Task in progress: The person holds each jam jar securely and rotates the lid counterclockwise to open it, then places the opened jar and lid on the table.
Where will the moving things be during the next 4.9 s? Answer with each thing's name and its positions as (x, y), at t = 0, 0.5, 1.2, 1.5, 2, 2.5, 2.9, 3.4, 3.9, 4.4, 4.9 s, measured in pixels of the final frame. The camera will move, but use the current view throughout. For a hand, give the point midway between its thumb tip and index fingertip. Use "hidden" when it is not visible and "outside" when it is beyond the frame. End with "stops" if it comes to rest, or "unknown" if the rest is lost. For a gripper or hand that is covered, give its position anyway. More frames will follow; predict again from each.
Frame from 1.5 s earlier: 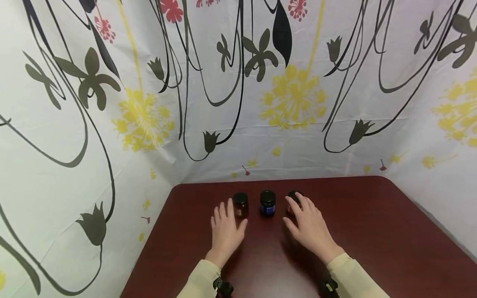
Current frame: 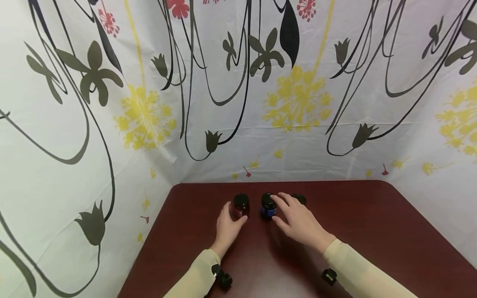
small jam jar with pink label: (241, 209) (241, 209) (241, 208) (241, 207) (241, 207) (240, 207) (240, 206) (239, 209) (239, 213) (243, 215) (247, 219)
black jar lid with white inside: (241, 199) (241, 199) (242, 199) (242, 199) (241, 199) (241, 198) (242, 198) (242, 201) (241, 205) (247, 208) (252, 212)
left hand: (243, 209) (246, 207) (248, 205) (248, 205) (249, 206) (248, 204) (247, 205) (248, 208) (246, 212) (252, 215) (257, 219)
right hand: (276, 207) (274, 205) (270, 205) (269, 205) (269, 204) (267, 200) (265, 197) stops

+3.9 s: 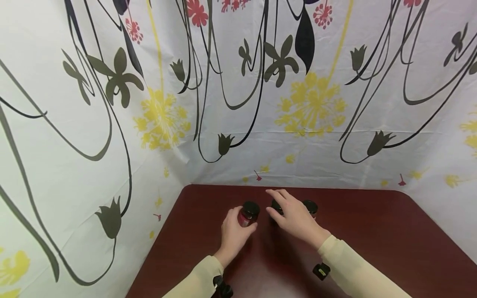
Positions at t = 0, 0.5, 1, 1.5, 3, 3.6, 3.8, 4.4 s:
small jam jar with pink label: (248, 216) (253, 219) (256, 223) (260, 226) (263, 232) (265, 236) (268, 238) (270, 238)
black jar lid with white inside: (251, 209) (257, 211) (262, 215) (267, 217) (270, 225) hidden hidden hidden
left hand: (255, 216) (262, 218) (267, 223) (269, 227) (275, 234) (279, 239) (282, 242) (285, 245)
right hand: (270, 201) (273, 200) (272, 203) (273, 207) (275, 216) (277, 221) (279, 222) (280, 223)

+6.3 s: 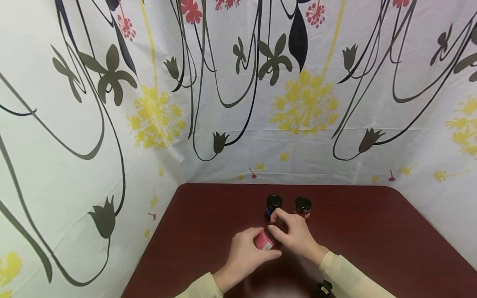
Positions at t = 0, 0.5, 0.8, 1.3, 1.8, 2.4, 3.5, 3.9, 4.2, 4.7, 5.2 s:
black jar lid with white inside: (271, 233) (272, 235) (272, 236) (272, 237) (273, 237) (274, 239) (274, 240) (275, 240) (278, 240) (283, 239) (287, 239)
right hand: (275, 225) (275, 228) (275, 229) (275, 230) (276, 232) (276, 235) (275, 238) (276, 238) (277, 239) (281, 240) (286, 240)

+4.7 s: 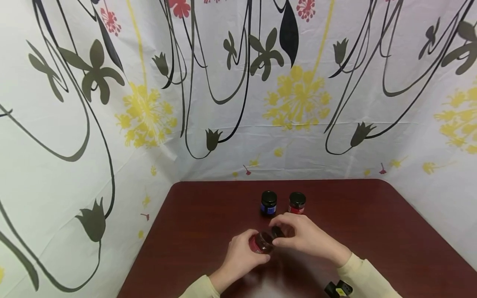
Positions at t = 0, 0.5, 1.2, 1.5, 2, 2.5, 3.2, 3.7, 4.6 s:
small jam jar with pink label: (261, 243) (258, 241) (252, 235) (248, 231) (243, 228) (238, 226) (231, 224) (225, 222) (217, 218)
black jar lid with white inside: (278, 235) (282, 235) (288, 236) (291, 236) (295, 237) (297, 239) (305, 238) (315, 235) (332, 235)
left hand: (270, 246) (267, 244) (260, 237) (257, 233) (252, 230) (247, 229) (240, 226) (235, 223) (226, 218)
right hand: (276, 235) (281, 236) (287, 238) (291, 238) (296, 240) (301, 239) (310, 239) (321, 237) (339, 237)

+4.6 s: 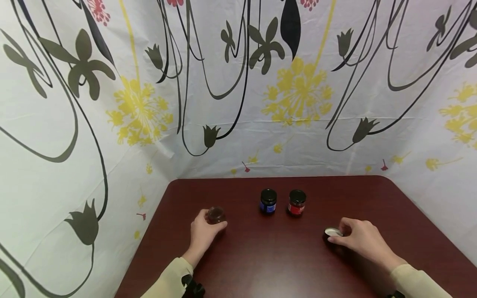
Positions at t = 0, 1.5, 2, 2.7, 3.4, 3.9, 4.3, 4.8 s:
black jar lid with white inside: (333, 234) (351, 236) stops
left hand: (225, 217) (221, 216) (220, 218) (220, 216) (215, 209) (215, 208) (215, 205) (217, 201)
right hand: (341, 236) (354, 237) (352, 238) (352, 238) (358, 227) (358, 220) (358, 216) (352, 212)

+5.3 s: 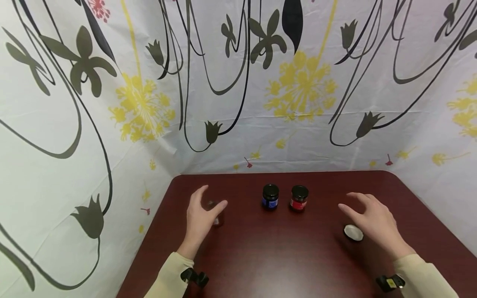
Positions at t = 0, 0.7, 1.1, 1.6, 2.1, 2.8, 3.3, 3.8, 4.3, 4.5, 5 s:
left hand: (221, 193) (230, 191) (242, 191) (250, 191) (254, 191) (259, 192) (261, 191) (262, 189) (264, 189) (266, 188) (269, 190)
right hand: (349, 201) (339, 192) (332, 187) (323, 183) (319, 181) (314, 178) (310, 179) (306, 184) (308, 187) (310, 190) (312, 194)

